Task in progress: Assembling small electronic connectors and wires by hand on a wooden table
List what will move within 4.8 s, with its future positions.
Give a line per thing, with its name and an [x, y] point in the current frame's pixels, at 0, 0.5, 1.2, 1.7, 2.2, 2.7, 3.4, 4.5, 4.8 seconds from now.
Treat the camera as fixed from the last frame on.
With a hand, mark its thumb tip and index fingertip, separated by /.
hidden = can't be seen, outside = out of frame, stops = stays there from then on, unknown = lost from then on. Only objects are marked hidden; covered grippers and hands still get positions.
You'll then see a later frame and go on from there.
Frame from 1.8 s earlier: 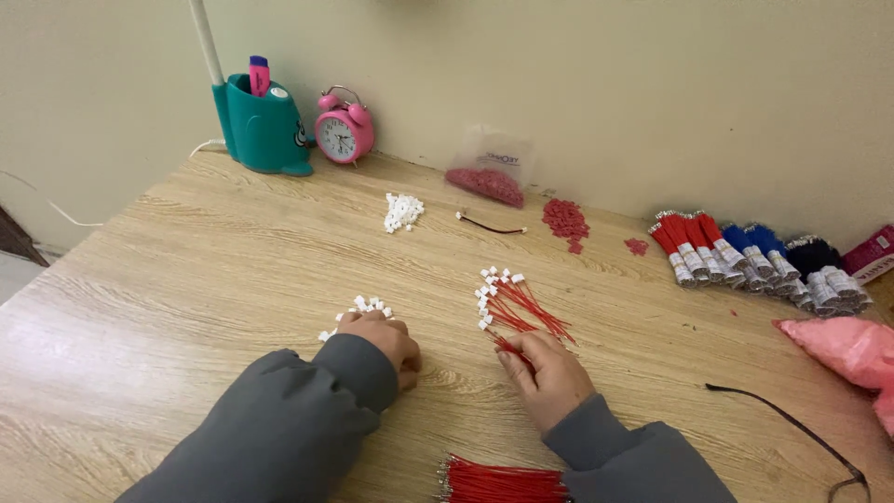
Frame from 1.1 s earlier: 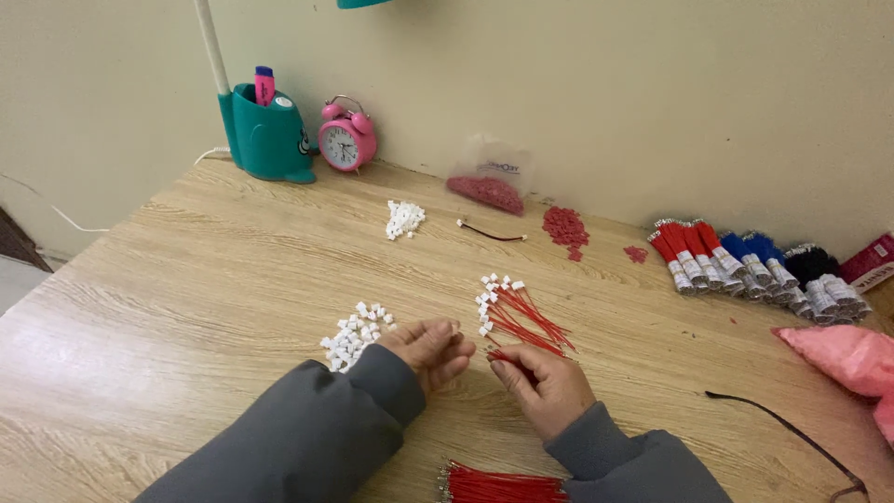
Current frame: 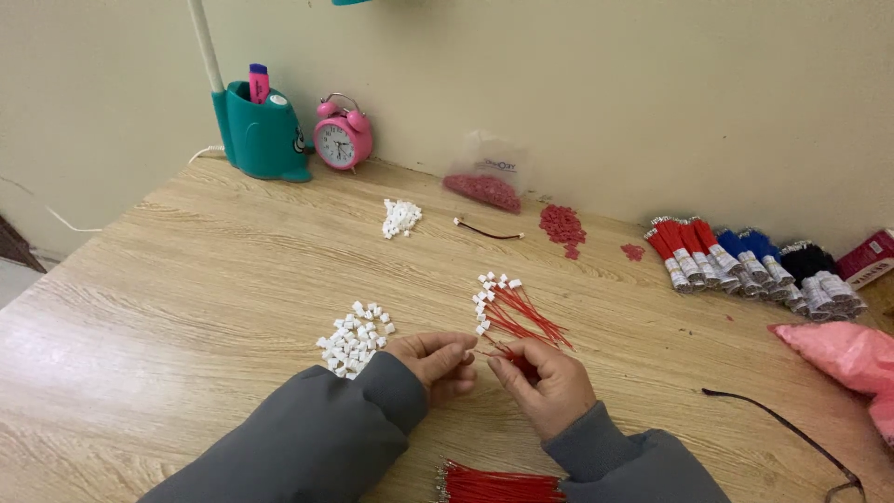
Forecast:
right hand: [494, 363]/[496, 363] [491, 367]/[491, 362] [496, 365]/[497, 367] [497, 366]/[499, 373] [492, 372]/[491, 377] [503, 354]/[493, 344] [497, 361]/[499, 358] [492, 363]/[492, 359] [491, 363]/[491, 360]

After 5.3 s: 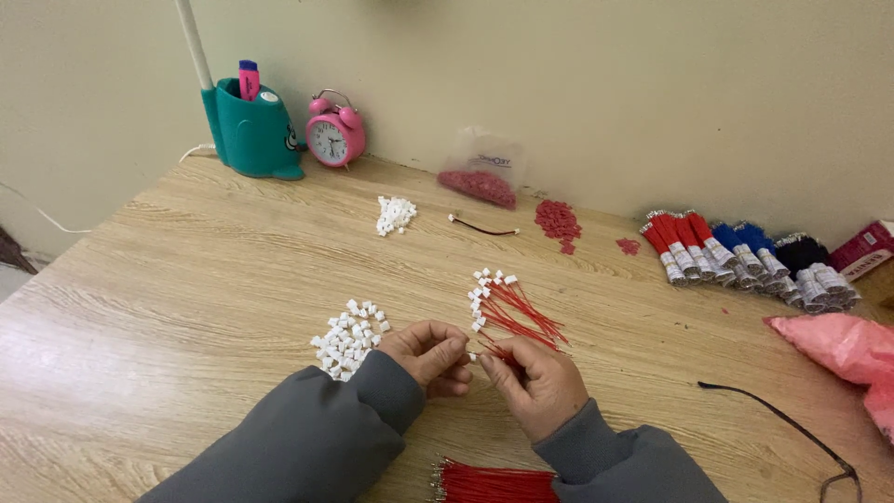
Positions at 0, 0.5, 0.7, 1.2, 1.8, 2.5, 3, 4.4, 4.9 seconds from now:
left hand: [461, 342]/[459, 342] [457, 353]/[463, 337] [458, 354]/[463, 339] [462, 356]/[467, 341] [465, 360]/[470, 349] [411, 406]/[414, 376] [447, 353]/[447, 339] [462, 354]/[466, 342] [453, 346]/[467, 340]
right hand: [484, 360]/[485, 359] [486, 358]/[487, 359] [486, 360]/[486, 360] [489, 364]/[489, 363] [481, 366]/[484, 374] [511, 344]/[504, 328] [482, 367]/[485, 367] [487, 360]/[490, 362] [491, 358]/[494, 365]

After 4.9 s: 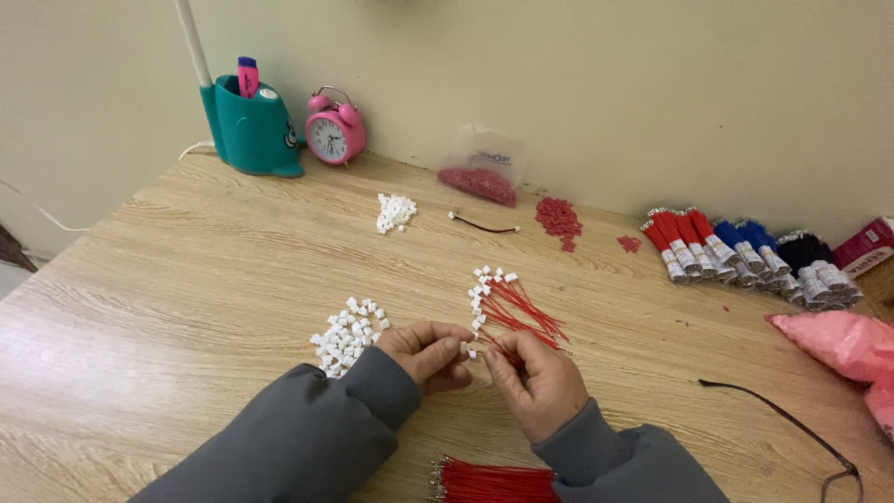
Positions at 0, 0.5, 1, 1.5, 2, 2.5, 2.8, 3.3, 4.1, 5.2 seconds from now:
pile of white connectors: [348, 335] [348, 335] [348, 335] [348, 335] [348, 335] [371, 387] [377, 387] [338, 348] stops
left hand: [453, 344]/[466, 337] [455, 344]/[468, 339] [462, 351]/[470, 345] [421, 325]/[423, 285] [396, 355]/[397, 341] [389, 319]/[389, 303] [396, 337]/[396, 334] [420, 339]/[413, 334] [469, 358]/[469, 355] [459, 349]/[463, 346]
right hand: [491, 356]/[494, 362] [487, 358]/[489, 363] [482, 364]/[482, 357] [506, 343]/[497, 334] [505, 343]/[505, 343] [495, 353]/[490, 350] [496, 351]/[490, 346] [494, 352]/[487, 344] [474, 369]/[471, 371] [488, 356]/[488, 355]

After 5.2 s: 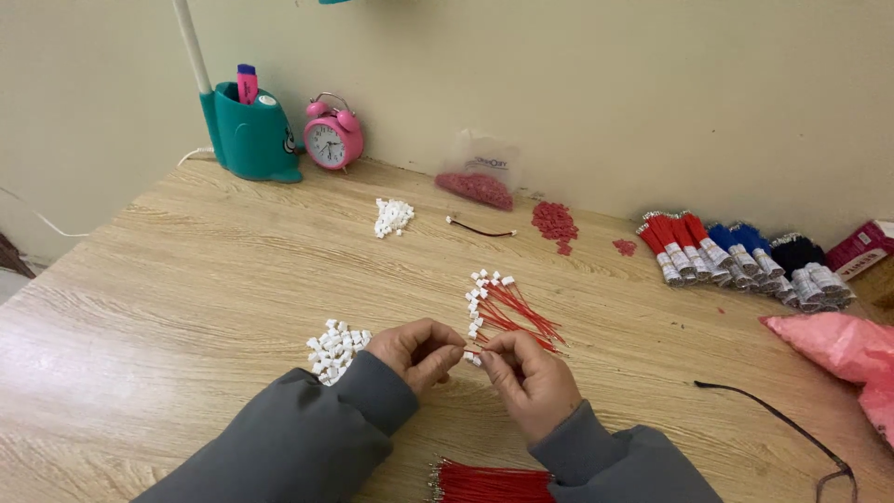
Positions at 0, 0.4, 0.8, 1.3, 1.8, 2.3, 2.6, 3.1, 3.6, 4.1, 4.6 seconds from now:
white plastic connector: hidden hidden [455, 344] [459, 348] [460, 348] [463, 351] stops

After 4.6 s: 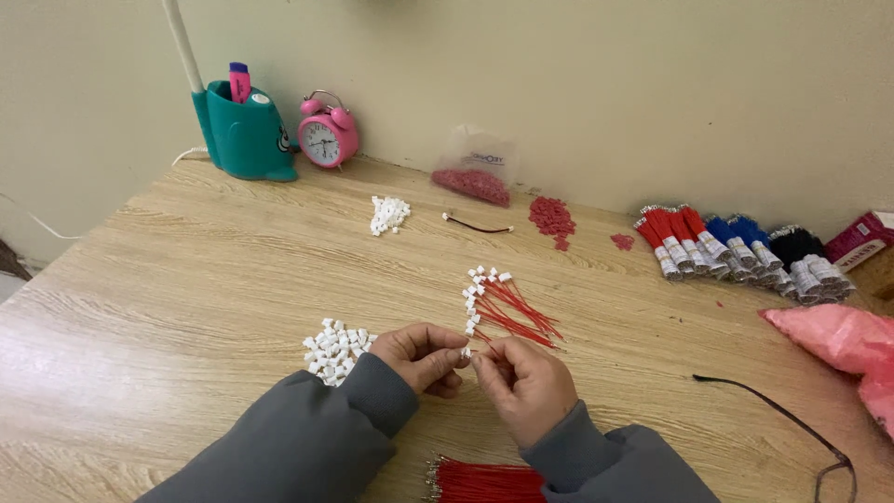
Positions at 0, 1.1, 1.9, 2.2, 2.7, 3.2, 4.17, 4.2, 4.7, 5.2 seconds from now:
left hand: [459, 354]/[460, 344] [458, 353]/[463, 342] [398, 379]/[401, 360] [402, 388]/[390, 378] [412, 383]/[404, 373] [443, 342]/[460, 339] [448, 342]/[454, 346] [448, 342]/[454, 347] [451, 345]/[456, 349] [459, 351]/[459, 360]
right hand: [476, 360]/[485, 369] [475, 357]/[480, 366] [496, 345]/[487, 331] [473, 370]/[479, 368] [471, 370]/[471, 366] [474, 363]/[469, 356] [476, 366]/[472, 365] [477, 366]/[471, 365] [476, 365]/[474, 363] [474, 374]/[471, 376]

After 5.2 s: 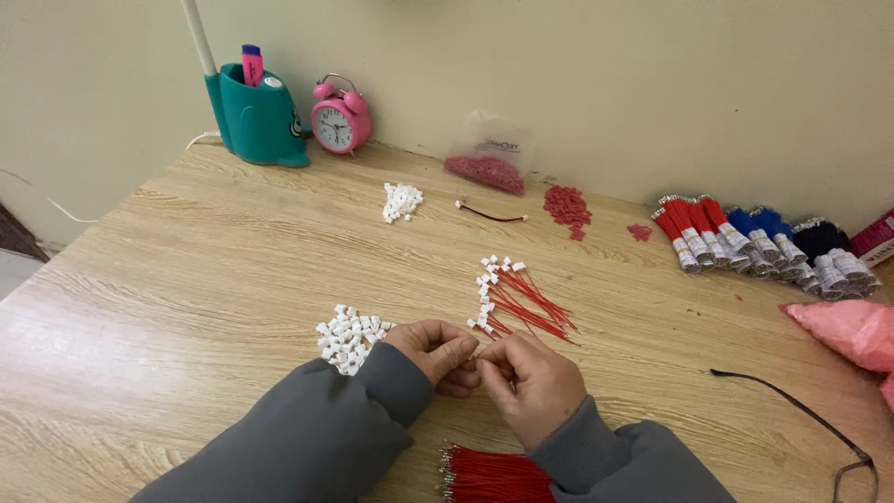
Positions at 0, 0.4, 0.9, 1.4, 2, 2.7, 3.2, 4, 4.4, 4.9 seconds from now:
single red wire: [483, 359] [494, 347] [497, 344] [514, 326] [514, 326] [514, 326] [514, 326] hidden hidden hidden
white plastic connector: [474, 345] [478, 343] [479, 339] [469, 319] [469, 319] [469, 319] [469, 319] [469, 319] [469, 319] hidden
large bundle of red wires: [499, 476] [499, 476] [499, 476] [499, 476] [491, 491] outside outside [504, 499] stops
handful of red wires: hidden hidden hidden hidden hidden [520, 427] [656, 346] [571, 347] [536, 320] [518, 348]
left hand: [471, 340]/[472, 349] [472, 340]/[472, 333] [434, 307]/[441, 288] [438, 326]/[448, 302] [443, 352]/[455, 334] [499, 495]/[505, 465] [502, 500]/[502, 474] [422, 369]/[421, 371] [456, 340]/[439, 331] [487, 338]/[493, 341]
right hand: [488, 364]/[485, 366] [492, 352]/[486, 347] [522, 369]/[499, 357] [529, 401]/[516, 370] [488, 489]/[516, 476] [519, 433]/[513, 434] [650, 345]/[641, 345] [563, 340]/[543, 328] [529, 326]/[510, 332] [504, 350]/[511, 371]

